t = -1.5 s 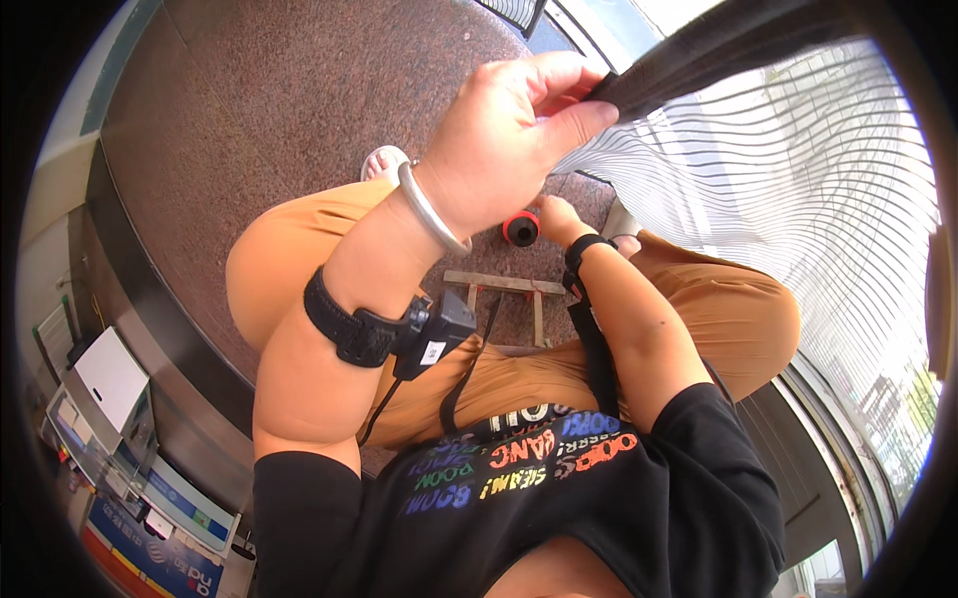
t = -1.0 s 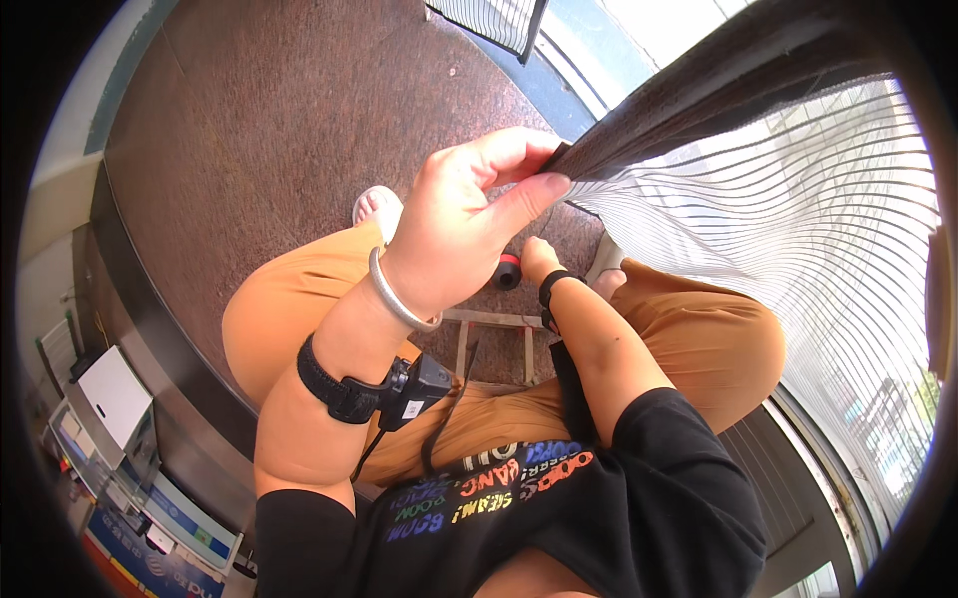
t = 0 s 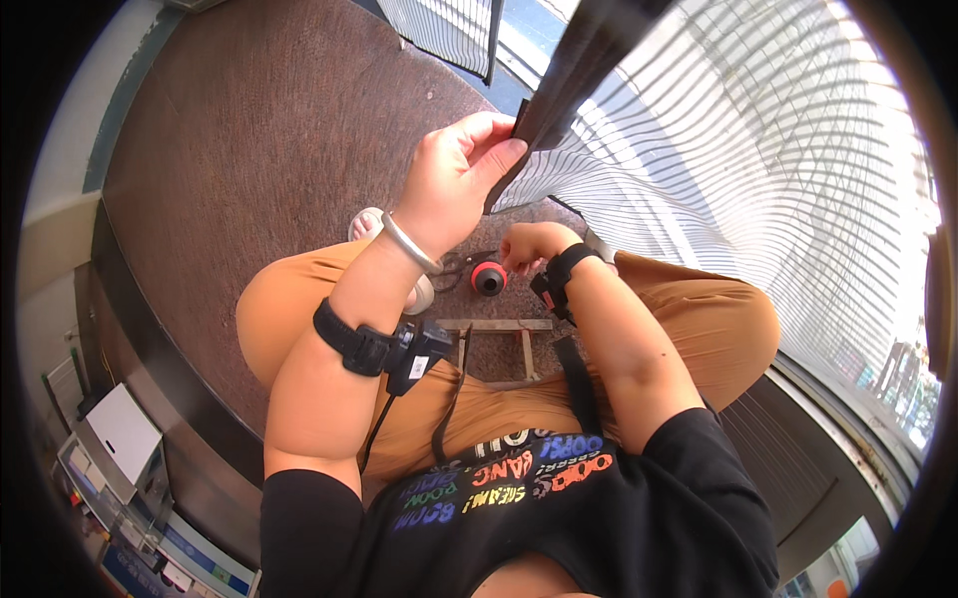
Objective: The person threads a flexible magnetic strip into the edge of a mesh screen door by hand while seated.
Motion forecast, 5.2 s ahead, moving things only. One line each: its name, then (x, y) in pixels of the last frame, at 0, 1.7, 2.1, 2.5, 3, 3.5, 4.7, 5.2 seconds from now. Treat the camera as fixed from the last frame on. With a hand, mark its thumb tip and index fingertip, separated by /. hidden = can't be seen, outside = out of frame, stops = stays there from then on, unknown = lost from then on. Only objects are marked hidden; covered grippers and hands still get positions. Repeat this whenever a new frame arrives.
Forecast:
striped mesh screen panel with black edge: (718, 149) (725, 169) (720, 169) (714, 169) (707, 167) (709, 172) (711, 174) (705, 169)
sewing needle with black thread: hidden (526, 191) (527, 180) (520, 178) (518, 174) (517, 175) (516, 174) (515, 166)
left hand: (520, 147)/(526, 135) (520, 139)/(522, 134) (516, 157)/(515, 136) (507, 155)/(509, 136) (501, 153)/(502, 138) stops
right hand: (512, 269)/(514, 272) (525, 205)/(522, 207) (526, 197)/(514, 195) (520, 194)/(509, 190) (516, 188)/(507, 189) (517, 187)/(507, 188) (513, 187)/(505, 190) (516, 171)/(509, 176)

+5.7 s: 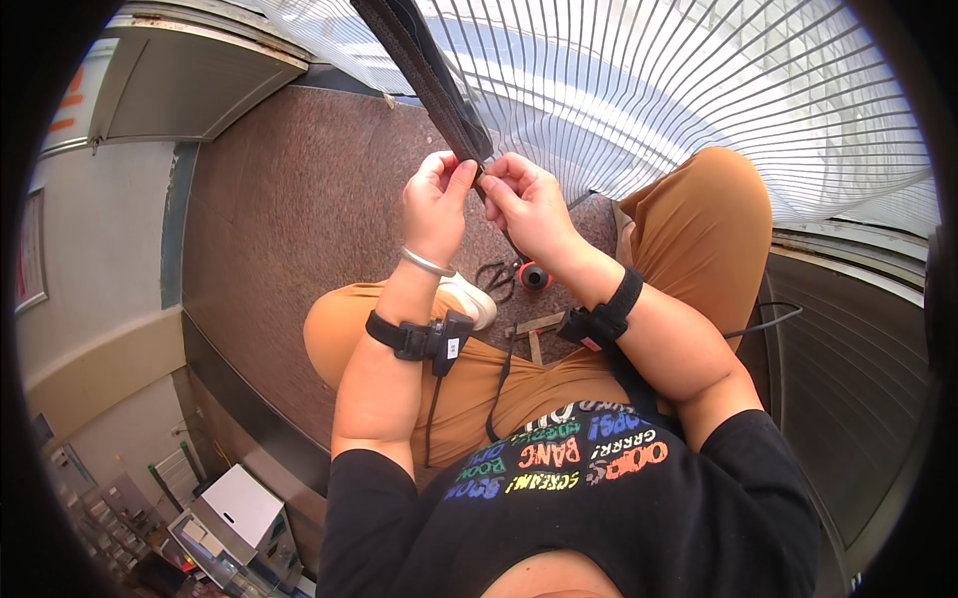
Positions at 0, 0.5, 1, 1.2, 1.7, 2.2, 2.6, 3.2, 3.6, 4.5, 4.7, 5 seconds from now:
striped mesh screen panel with black edge: (644, 87) (634, 70) outside outside hidden hidden hidden hidden hidden outside stops
sewing needle with black thread: (482, 172) (484, 166) hidden hidden hidden hidden (346, 65) hidden hidden (469, 202) (447, 223) (452, 221)
left hand: (470, 163)/(470, 160) (476, 162)/(472, 157) (485, 161)/(476, 157) (496, 158)/(488, 154) (524, 139)/(517, 135) (509, 127)/(500, 130) (539, 147)/(528, 149) (532, 154)/(523, 152) (526, 147)/(517, 144) (515, 177)/(492, 118) (508, 165)/(505, 139) (501, 178)/(509, 168)
right hand: (483, 180)/(484, 188) (488, 170)/(489, 176) (495, 130)/(497, 126) (417, 126)/(400, 121) (511, 110)/(508, 105) (494, 90)/(495, 92) (284, 34)/(306, 29) unknown

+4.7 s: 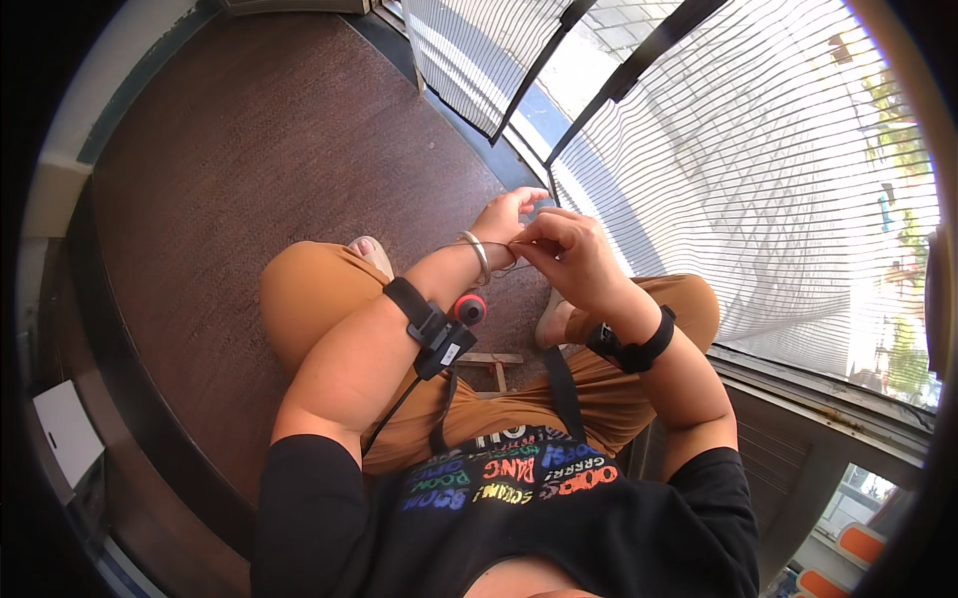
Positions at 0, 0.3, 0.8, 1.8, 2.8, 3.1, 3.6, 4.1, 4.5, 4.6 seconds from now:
sewing needle with black thread: (509, 244) (509, 243) (535, 208) (519, 217) (526, 217) (524, 224) (528, 211) (552, 183) hidden hidden
left hand: (545, 220)/(544, 197) (532, 226)/(538, 221) (526, 186)/(546, 177) (524, 202)/(522, 189) (521, 210)/(519, 221) (521, 210)/(520, 219) (501, 184)/(502, 195) (501, 185)/(503, 169) (526, 107)/(514, 75) (574, 61)/(565, 25)
right hand: (519, 251)/(527, 237) (515, 247)/(518, 226) (546, 217)/(548, 219) (523, 233)/(524, 217) (538, 221)/(548, 220) (531, 232)/(547, 230) (543, 229)/(558, 237) (563, 202)/(569, 193) (639, 223)/(646, 193) (676, 260)/(679, 236)

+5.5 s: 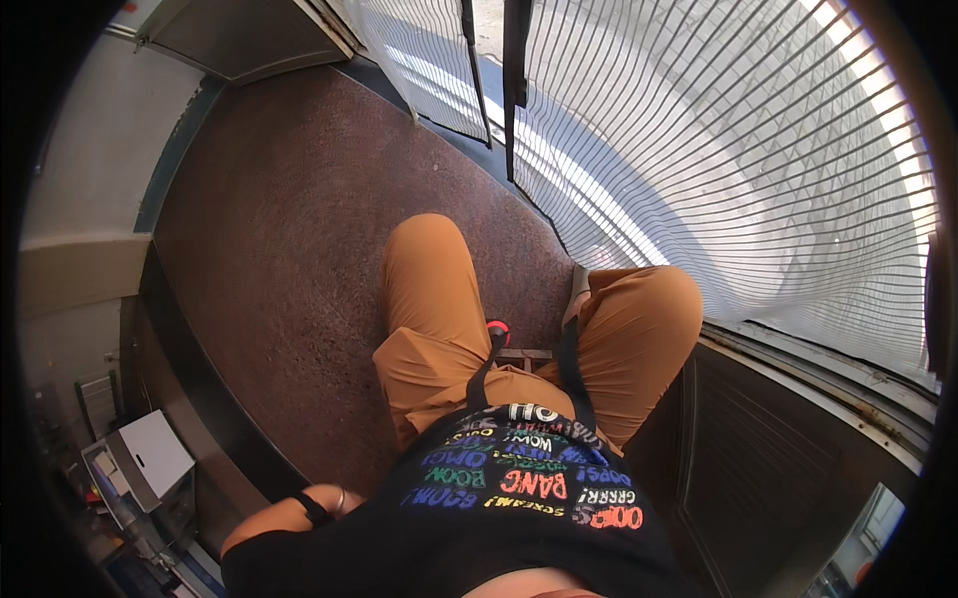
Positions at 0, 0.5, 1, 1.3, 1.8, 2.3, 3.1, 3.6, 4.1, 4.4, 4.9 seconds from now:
striped mesh screen panel with black edge: (718, 157) (718, 157) (718, 157) (718, 157) (718, 157) (718, 157) outside hidden hidden hidden hidden
left hand: (376, 506)/(371, 476) (357, 506)/(342, 486) (332, 525)/(322, 512) (293, 539)/(285, 528) (250, 467)/(269, 463) (451, 126)/(466, 106) outside outside outside (426, 0)/outside (475, 8)/outside
right hand: (607, 504)/(611, 501) (708, 578)/(733, 567) (724, 545)/(717, 550) (714, 567)/(707, 574) unknown

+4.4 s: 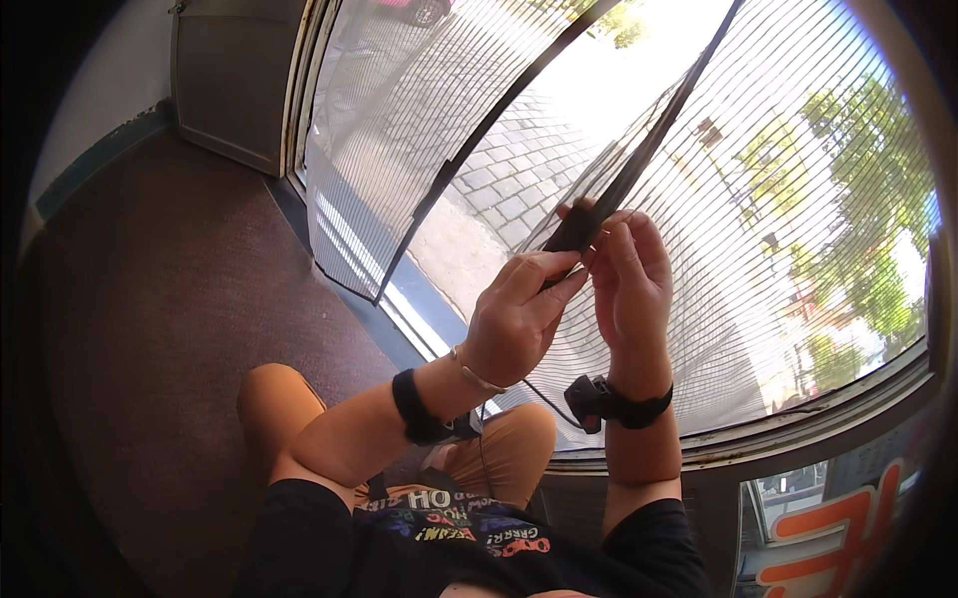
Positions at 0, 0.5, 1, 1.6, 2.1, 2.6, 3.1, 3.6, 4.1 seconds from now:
striped mesh screen panel with black edge: (756, 247) (770, 254) (741, 270) (715, 273) (712, 279) (713, 282) (723, 279) (779, 259) (780, 255)
sewing needle with black thread: (574, 227) (600, 236) (624, 246) (588, 242) (587, 240) (585, 238) (584, 238) (588, 253) (586, 250)
left hand: (567, 288)/(583, 266) (579, 298)/(591, 274) (557, 235)/(563, 224) (538, 223)/(543, 211) (537, 224)/(543, 210) (541, 229)/(544, 212) (553, 244)/(557, 226) (560, 258)/(565, 244) (559, 254)/(562, 243)
right hand: (621, 226)/(608, 220) (633, 237)/(624, 232) (621, 260)/(620, 259) (596, 249)/(606, 261) unknown

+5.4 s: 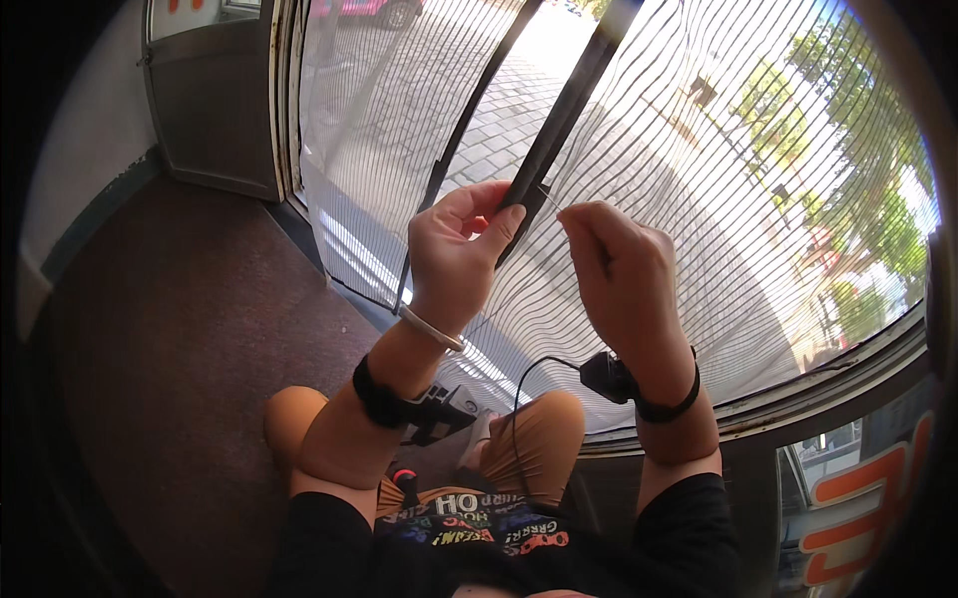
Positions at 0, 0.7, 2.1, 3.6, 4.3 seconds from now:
striped mesh screen panel with black edge: (726, 232) (731, 241) (776, 212) (749, 281) (782, 224)
sewing needle with black thread: (552, 212) (569, 218) hidden hidden (609, 208)
left hand: (520, 209)/(514, 189) (538, 216)/(529, 197) (570, 241)/(589, 214) (576, 264)/(598, 243) (583, 257)/(596, 239)
right hand: (574, 227)/(577, 233) (587, 229)/(595, 241) (624, 209)/(629, 200) unknown

